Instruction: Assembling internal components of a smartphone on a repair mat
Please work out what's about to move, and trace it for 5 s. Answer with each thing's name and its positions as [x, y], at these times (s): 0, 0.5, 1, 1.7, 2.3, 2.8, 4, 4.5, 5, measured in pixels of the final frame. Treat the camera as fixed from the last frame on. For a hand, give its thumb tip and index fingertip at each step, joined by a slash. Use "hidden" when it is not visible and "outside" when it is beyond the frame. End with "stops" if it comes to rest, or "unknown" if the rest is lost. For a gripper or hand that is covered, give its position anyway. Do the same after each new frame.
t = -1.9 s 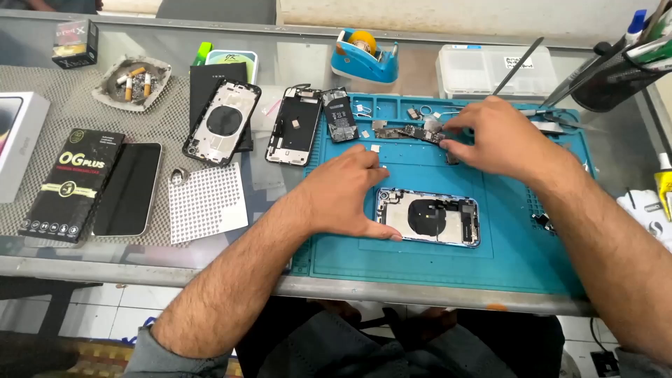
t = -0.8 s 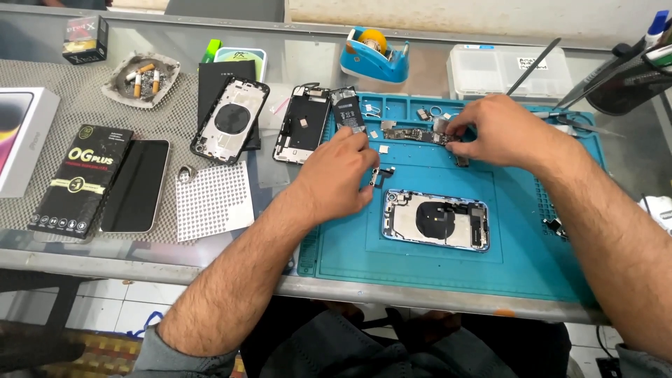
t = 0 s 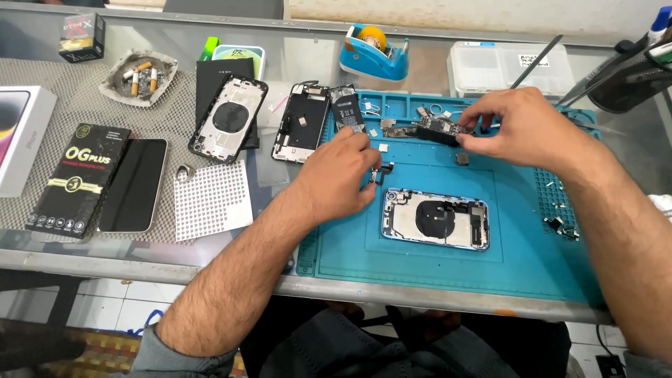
narrow phone logic board: [441, 125] [455, 118] [483, 103] [511, 97] [509, 93] [494, 97] outside outside outside
flat black strip: [435, 136] [435, 136] [440, 139] [438, 135] [407, 116] [286, 229] outside outside outside
left hand: [374, 186]/[374, 167] [388, 159]/[387, 152] [417, 133]/[421, 126] [417, 133]/[415, 126] [393, 106]/[412, 99] [268, 219]/[265, 219] outside outside outside
right hand: [461, 141]/[462, 130] [475, 136]/[476, 129] [493, 127]/[501, 115] [526, 124]/[505, 116] [525, 123]/[507, 125] [504, 126]/[495, 111] outside outside outside

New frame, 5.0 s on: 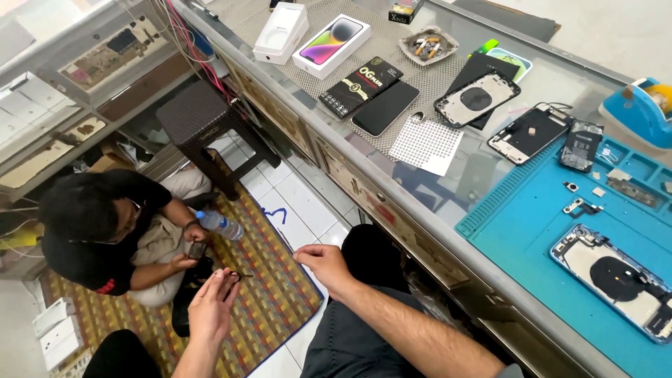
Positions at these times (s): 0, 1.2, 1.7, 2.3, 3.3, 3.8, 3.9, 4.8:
narrow phone logic board: [288, 246] [297, 236] [302, 231] [304, 225] [400, 234] [532, 277] [565, 285] outside
flat black strip: [237, 275] [194, 275] [217, 269] [261, 267] [380, 238] [485, 234] [503, 238] [546, 221]
left hand: [219, 273]/[222, 270] [181, 263]/[188, 262] [206, 261]/[206, 251] [247, 260]/[256, 260] [359, 227]/[364, 224] [444, 237]/[459, 234] [481, 245]/[485, 236] [521, 215]/[526, 215]
right hand: [295, 256]/[293, 254] [300, 246]/[300, 244] [306, 242]/[305, 240] [309, 238]/[308, 235] [407, 257]/[402, 245] [526, 306]/[526, 285] [552, 315]/[559, 291] outside

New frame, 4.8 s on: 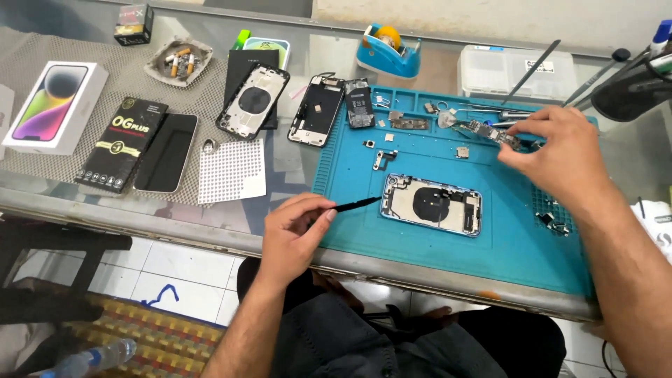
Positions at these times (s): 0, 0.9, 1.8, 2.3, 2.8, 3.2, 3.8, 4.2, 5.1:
narrow phone logic board: [495, 134] [490, 164] [482, 118] stops
flat black strip: [355, 205] [372, 197] [420, 167] [428, 180] [429, 183] [429, 183] [429, 183] [424, 180] [422, 180]
left hand: [333, 212]/[337, 208] [349, 200]/[355, 194] [410, 166]/[415, 165] [413, 178]/[421, 174] [412, 190]/[420, 180] [416, 193]/[424, 182] [415, 192]/[426, 183] [395, 176]/[418, 170] [390, 176]/[399, 171]
right hand: [503, 147]/[509, 135] [511, 182]/[506, 166] [448, 206]/[441, 187] [447, 205]/[442, 189] [444, 202]/[439, 189] [440, 199]/[435, 185] [441, 205]/[436, 188] [440, 204]/[436, 187] [425, 213]/[415, 183]

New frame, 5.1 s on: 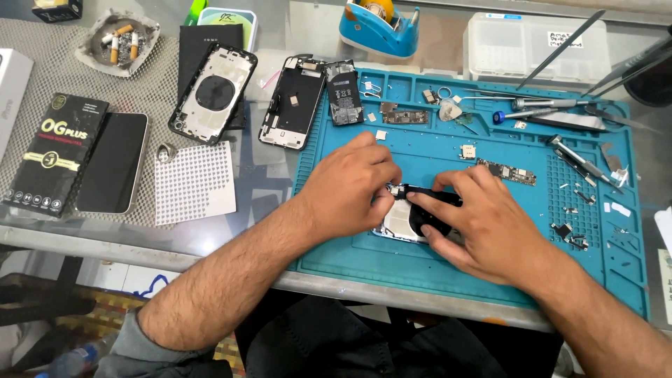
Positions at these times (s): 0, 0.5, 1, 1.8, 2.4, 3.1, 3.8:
flat black strip: [420, 193] [412, 192] [420, 193] [433, 195] stops
left hand: [381, 188]/[392, 182] [382, 189]/[393, 184] [409, 203]/[418, 186] [410, 203]/[419, 190] [410, 208]/[426, 195] [411, 207]/[422, 185] [416, 208]/[425, 194]
right hand: [422, 232]/[411, 196] [427, 229]/[416, 193] [433, 227]/[430, 194] [449, 227]/[447, 197] [448, 228]/[445, 199] [453, 225]/[449, 189] [451, 227]/[444, 198]

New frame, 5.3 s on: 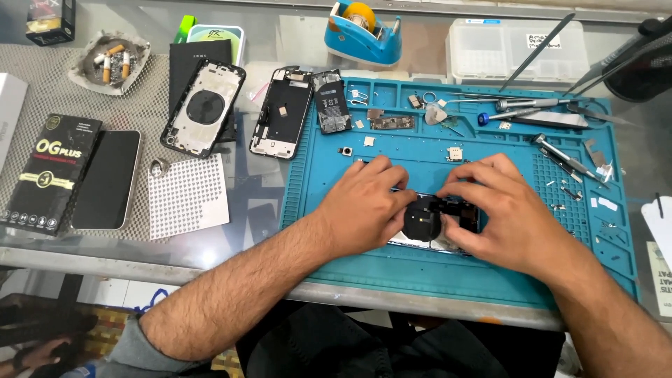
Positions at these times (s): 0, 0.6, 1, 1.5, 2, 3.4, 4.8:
flat black strip: [428, 201] [425, 202] [424, 204] [426, 202] [431, 202] [429, 204] [399, 199]
black tweezers: [547, 123] [547, 123] [547, 123] [548, 124] [546, 174] [496, 182] [434, 227]
left hand: [405, 214]/[410, 198] [399, 210]/[406, 198] [400, 211]/[407, 198] [401, 211]/[410, 197] [397, 214]/[417, 197] [396, 217]/[417, 202] [362, 189]/[374, 189]
right hand: [440, 224]/[437, 198] [575, 119]/[579, 109] [584, 129]/[586, 125] [592, 135]/[598, 136] [500, 196]/[483, 193] [457, 199]/[449, 195] [412, 226]/[405, 212]

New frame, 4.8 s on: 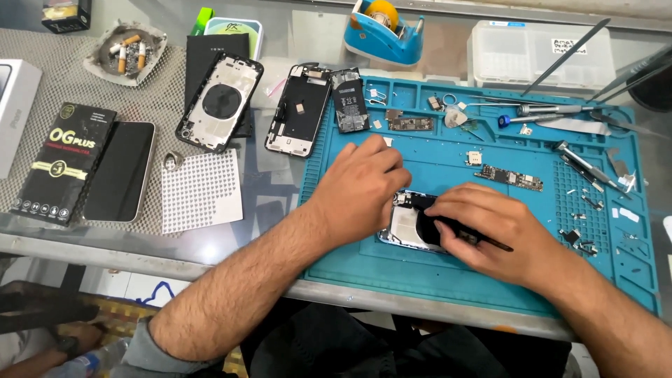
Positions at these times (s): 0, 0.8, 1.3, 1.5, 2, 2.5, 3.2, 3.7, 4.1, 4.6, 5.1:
flat black strip: [419, 201] [417, 200] [419, 200] [419, 200] [418, 199] [420, 200] [422, 201] [446, 207] stops
black tweezers: [472, 232] [466, 236] [471, 234] [473, 236] [468, 235] [470, 236] [492, 228] [527, 198] [519, 200] stops
left hand: [381, 189]/[393, 190] [388, 192]/[387, 193] [388, 191]/[389, 194] [387, 192]/[388, 195] [388, 194]/[389, 195] [393, 203]/[392, 201] [397, 213]/[391, 212] [425, 225]/[431, 210] stops
right hand: [435, 229]/[428, 215] [433, 231]/[422, 217] [437, 230]/[427, 215] [435, 232]/[427, 217] [435, 232]/[422, 216] [435, 232]/[424, 215] [446, 223]/[441, 207] [484, 207]/[479, 200] [481, 207]/[473, 204] [478, 215]/[469, 205] [477, 208]/[471, 197]

